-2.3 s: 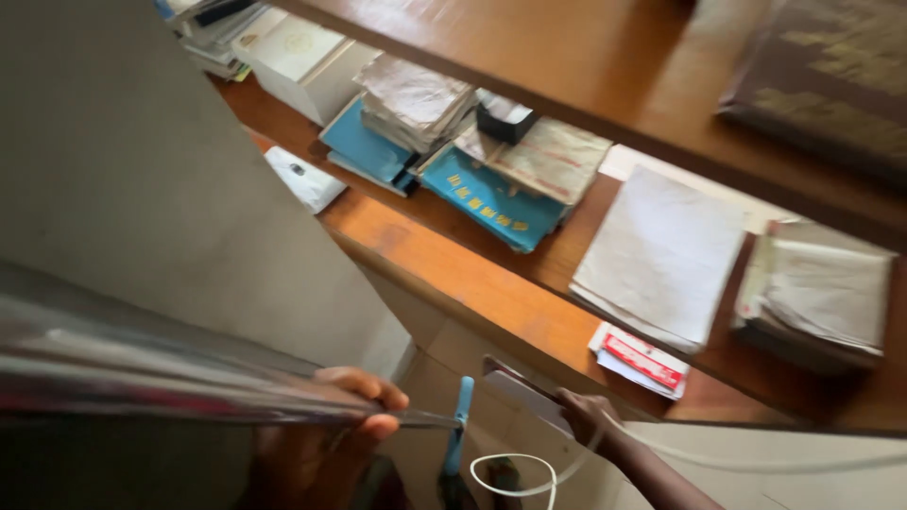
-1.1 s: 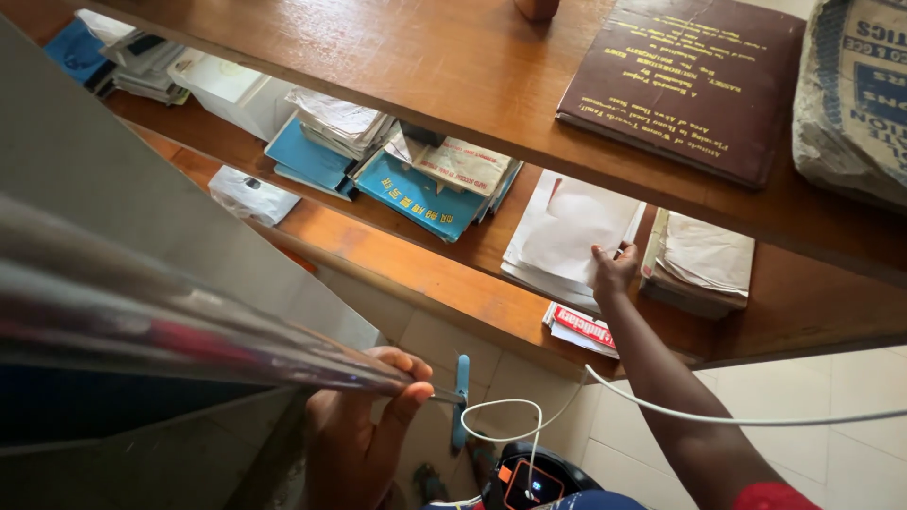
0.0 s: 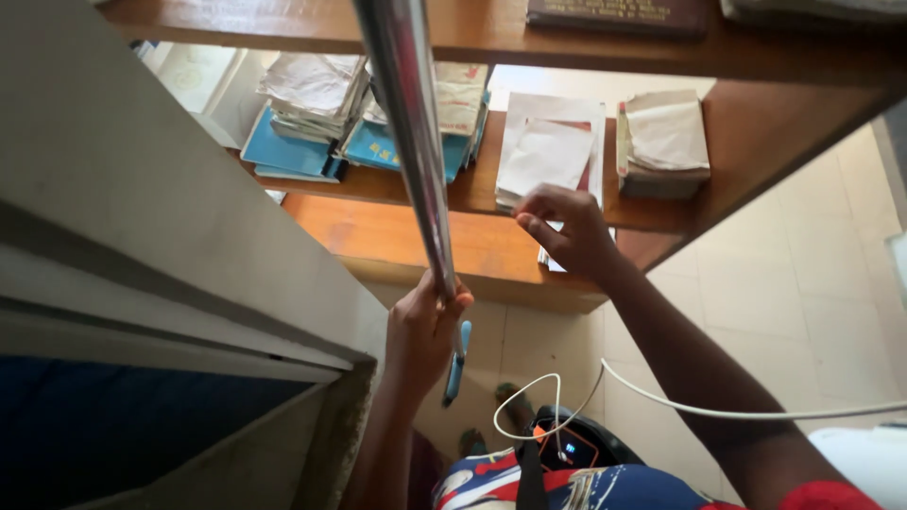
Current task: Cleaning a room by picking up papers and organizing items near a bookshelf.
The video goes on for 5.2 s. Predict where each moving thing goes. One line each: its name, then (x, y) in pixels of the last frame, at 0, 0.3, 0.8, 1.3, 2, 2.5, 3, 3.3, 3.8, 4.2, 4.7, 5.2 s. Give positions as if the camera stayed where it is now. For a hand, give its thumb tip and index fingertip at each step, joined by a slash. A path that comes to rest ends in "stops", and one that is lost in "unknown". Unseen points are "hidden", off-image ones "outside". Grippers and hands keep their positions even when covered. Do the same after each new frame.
broom with metal pole and teal grip: (439, 262) (442, 267) (445, 299) (464, 359) (495, 386) (538, 384) (567, 383) (533, 370) (498, 328) (526, 312) (562, 309) (591, 295)
left hand: (468, 293)/(456, 290) (462, 290)/(452, 281) (463, 320)/(451, 317) (469, 357)/(461, 351) (480, 380)/(477, 372) (525, 375)/(524, 369) (551, 372)/(549, 365) (518, 357)/(517, 350) (484, 330)/(483, 323) (516, 320)/(518, 310) (557, 325)/(558, 313) (590, 315)/(589, 300)
right hand: (519, 219)/(524, 218) (464, 259)/(459, 201) (423, 275)/(430, 211) (461, 359)/(466, 312) (534, 392)/(530, 362) (570, 392)/(576, 376) (603, 398)/(611, 382) (592, 396)/(601, 390) (542, 328)/(543, 311) (565, 299)/(567, 290) (588, 281)/(593, 277) (632, 271)/(635, 256)

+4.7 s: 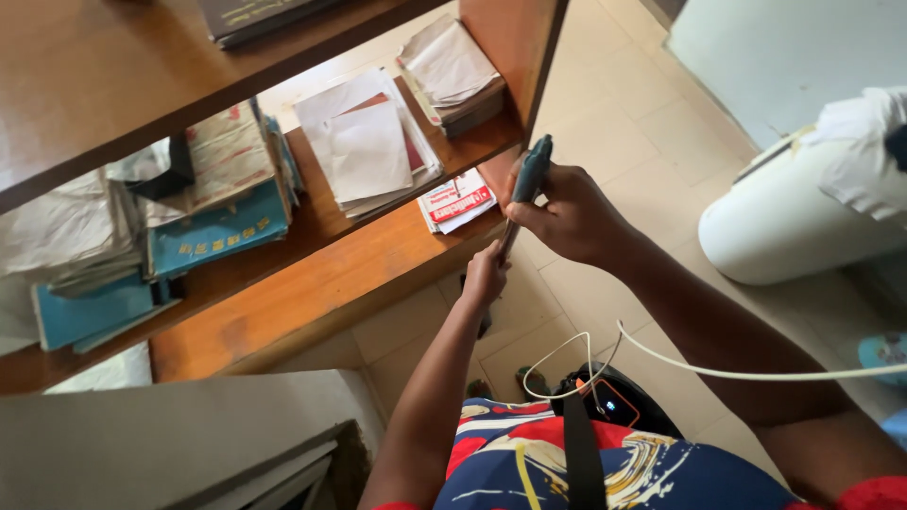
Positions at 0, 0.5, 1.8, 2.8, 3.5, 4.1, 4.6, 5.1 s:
broom with metal pole and teal grip: (505, 246) (520, 219) (572, 203) (608, 192) (614, 163) (608, 135) (654, 112) (676, 107)
left hand: (508, 263)/(502, 253) (528, 236)/(520, 225) (568, 223)/(561, 217) (593, 236)/(576, 228) (598, 199)/(585, 197) (593, 167)/(583, 162) (626, 158)/(627, 148) (644, 165)/(646, 155)
right hand: (512, 208)/(514, 202) (543, 175)/(537, 161) (609, 169)/(614, 156) (678, 79)/(695, 53) (679, 90)/(695, 62) (668, 84)/(682, 59) (743, 11)/outside outside

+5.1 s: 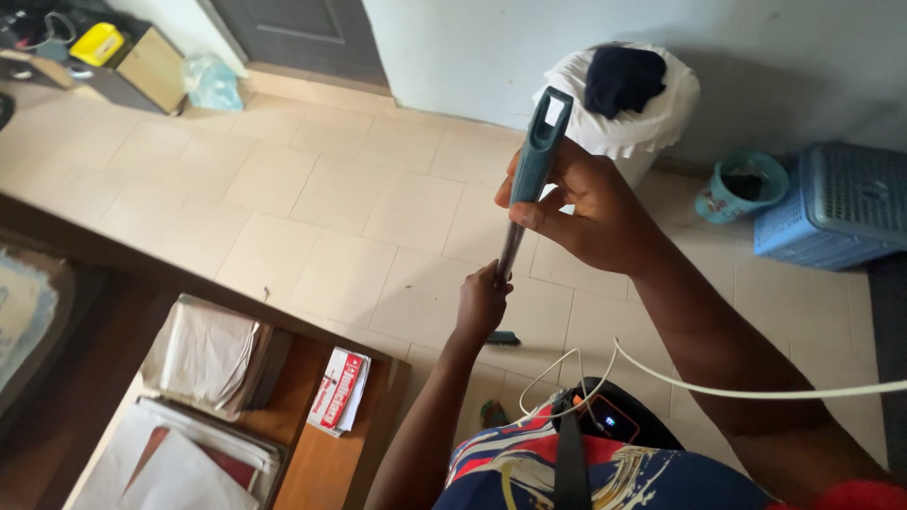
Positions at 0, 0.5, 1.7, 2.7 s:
broom with metal pole and teal grip: (505, 266) (533, 233) (578, 125) (578, 79)
left hand: (509, 285)/(506, 277) (531, 259)/(527, 250) (588, 147)/(584, 139) (585, 106)/(582, 97)
right hand: (514, 212)/(515, 182) (575, 169)/(575, 130) unknown

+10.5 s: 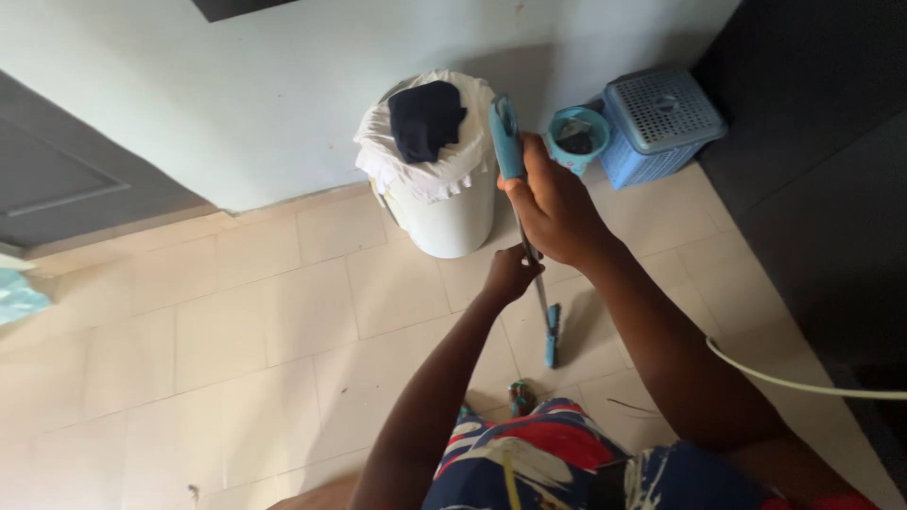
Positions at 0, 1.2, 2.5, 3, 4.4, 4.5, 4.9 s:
broom with metal pole and teal grip: (531, 258) (420, 259) (521, 216) (518, 200) (513, 207) (522, 205) (507, 217)
left hand: (540, 267)/(536, 256) (425, 271)/(426, 265) (534, 220)/(526, 215) (519, 213)/(511, 212) (497, 235)/(488, 226) (506, 233)/(495, 219) (507, 240)/(501, 234)
right hand: (508, 180)/(508, 148) (419, 187)/(422, 167) (492, 187)/(476, 151) (492, 161)/(481, 136) (573, 98)/(552, 87) (567, 98)/(549, 86) (485, 144)/(487, 129)

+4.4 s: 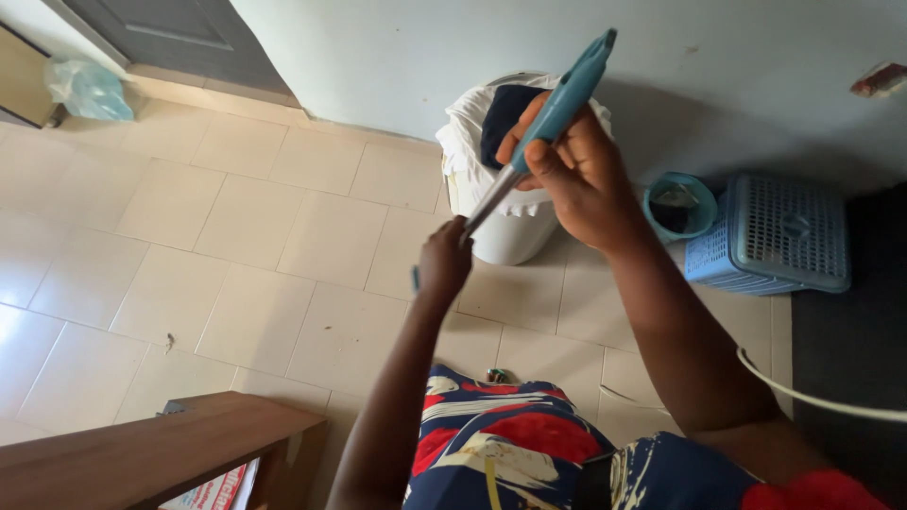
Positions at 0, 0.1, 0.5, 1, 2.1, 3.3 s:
broom with metal pole and teal grip: (472, 224) (480, 226) (470, 230) (378, 210) (400, 195) (350, 201)
left hand: (472, 240)/(468, 227) (482, 242)/(478, 224) (484, 249)/(481, 240) (393, 231)/(389, 214) (430, 219)/(423, 209) (358, 226)/(357, 205)
right hand: (528, 147)/(523, 123) (515, 144)/(516, 120) (435, 150)/(457, 135) (354, 145)/(365, 135) (326, 128)/(350, 107) (339, 142)/(346, 131)

